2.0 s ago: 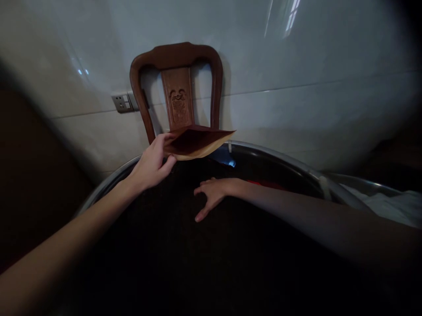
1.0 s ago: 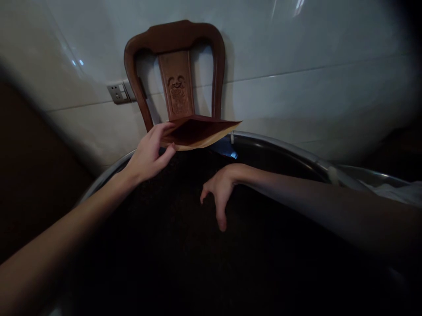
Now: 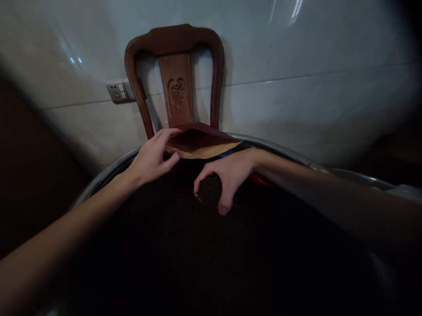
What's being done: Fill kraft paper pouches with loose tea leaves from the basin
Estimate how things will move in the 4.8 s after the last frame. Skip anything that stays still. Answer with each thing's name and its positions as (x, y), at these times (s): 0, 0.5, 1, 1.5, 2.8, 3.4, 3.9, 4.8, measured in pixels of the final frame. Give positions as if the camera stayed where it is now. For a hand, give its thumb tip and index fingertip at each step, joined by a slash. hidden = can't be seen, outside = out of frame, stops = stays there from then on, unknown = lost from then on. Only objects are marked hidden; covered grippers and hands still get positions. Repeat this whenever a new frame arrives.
kraft paper pouch: (200, 143) (195, 144) (194, 148) (194, 146) (194, 146) (191, 143) (199, 142) (198, 143)
handful of dark tea leaves: (210, 190) (220, 171) (204, 151) hidden hidden hidden hidden hidden
left hand: (178, 153)/(183, 133) (184, 165)/(194, 140) (193, 165)/(198, 135) (190, 160)/(193, 130) (187, 159)/(189, 131) (184, 156)/(184, 128) stops
right hand: (223, 217)/(197, 200) (231, 202)/(202, 183) (200, 164)/(191, 147) unknown

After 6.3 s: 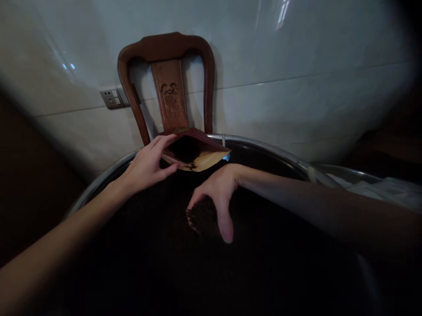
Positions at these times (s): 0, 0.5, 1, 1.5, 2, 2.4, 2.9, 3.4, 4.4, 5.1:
kraft paper pouch: (193, 151) (187, 148) (188, 149) (189, 151) (188, 152) (184, 147) (188, 153) (189, 153) (200, 150) (201, 150)
handful of dark tea leaves: (204, 217) (213, 178) (193, 149) hidden hidden hidden hidden hidden hidden hidden
left hand: (180, 164)/(179, 136) (185, 172)/(187, 145) (187, 169)/(184, 134) (190, 169)/(187, 136) (183, 157)/(186, 138) (175, 160)/(184, 140) (182, 160)/(186, 140) (180, 161)/(185, 139) (177, 160)/(181, 135) (177, 160)/(181, 136)
right hand: (234, 244)/(198, 236) (237, 209)/(198, 190) (191, 159)/(181, 141) (194, 147)/(189, 151) (186, 148)/(182, 148) (177, 160)/(174, 161) (196, 156)/(196, 159) (191, 148)/(186, 149) (224, 279)/(183, 255) (190, 199)/(195, 194)

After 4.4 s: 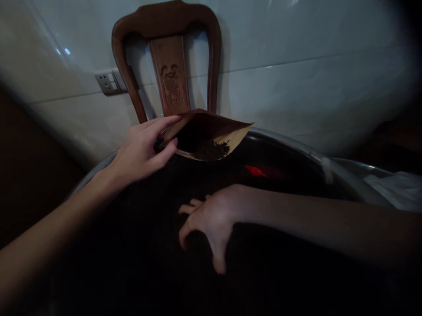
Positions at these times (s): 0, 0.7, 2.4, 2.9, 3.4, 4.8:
kraft paper pouch: (203, 136) (204, 136) (206, 137) (206, 137) (207, 140) (196, 142)
handful of dark tea leaves: hidden hidden hidden hidden (208, 215) (201, 150)
left hand: (177, 147)/(181, 119) (177, 147)/(181, 120) (179, 147)/(183, 122) (181, 147)/(185, 121) (182, 151)/(186, 123) (188, 160)/(199, 124)
right hand: (226, 274)/(182, 247) (191, 190)/(196, 186) unknown

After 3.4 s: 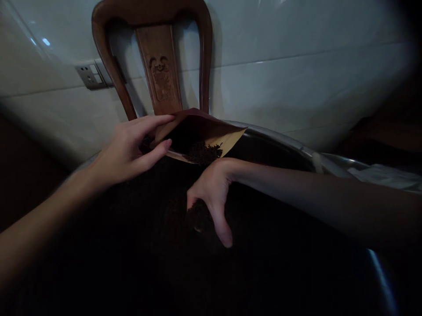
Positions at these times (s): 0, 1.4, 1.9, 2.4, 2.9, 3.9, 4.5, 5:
kraft paper pouch: (198, 137) (185, 140) (186, 142) (187, 142) (188, 145) (188, 144) (190, 144) (193, 140)
handful of dark tea leaves: (200, 217) (193, 148) hidden hidden hidden hidden hidden hidden
left hand: (171, 149)/(175, 119) (178, 159)/(188, 120) (173, 156)/(183, 116) (173, 156)/(183, 115) (170, 155)/(186, 117) (169, 156)/(188, 120) (169, 156)/(188, 121) (164, 152)/(181, 111)
right hand: (228, 246)/(200, 225) (192, 158)/(180, 142) (189, 143)/(177, 137) (179, 149)/(181, 149) (189, 155)/(183, 158) (181, 147)/(181, 152) (182, 155)/(181, 155) (182, 235)/(172, 231)

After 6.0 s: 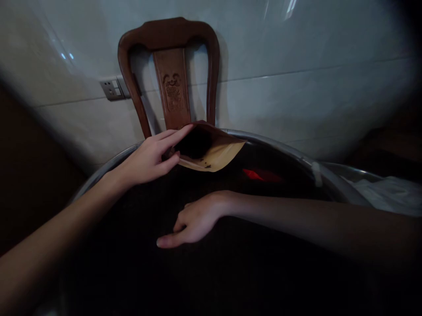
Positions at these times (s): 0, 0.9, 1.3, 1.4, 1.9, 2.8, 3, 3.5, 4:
handful of dark tea leaves: hidden hidden hidden hidden hidden (208, 205) (217, 181) (202, 146) hidden
left hand: (180, 157)/(194, 125) (181, 157)/(194, 126) (180, 157)/(195, 126) (180, 157)/(194, 126) (182, 157)/(194, 126) (182, 160)/(196, 126) (185, 163)/(198, 128) stops
right hand: (159, 260)/(178, 247) (214, 313)/(196, 286) unknown

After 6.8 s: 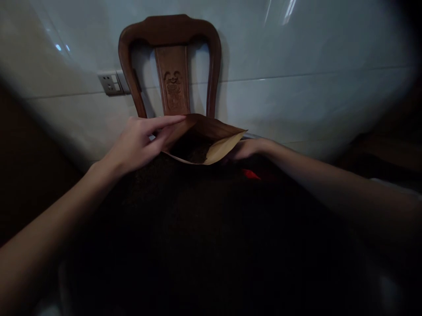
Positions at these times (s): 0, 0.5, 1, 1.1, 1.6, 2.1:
kraft paper pouch: (200, 140) (206, 156) (207, 155) (204, 149) (204, 150) (208, 153)
left hand: (174, 132)/(186, 118) (180, 140)/(197, 123) (183, 148)/(198, 120) (182, 143)/(194, 117) (180, 146)/(194, 117) (180, 146)/(195, 122)

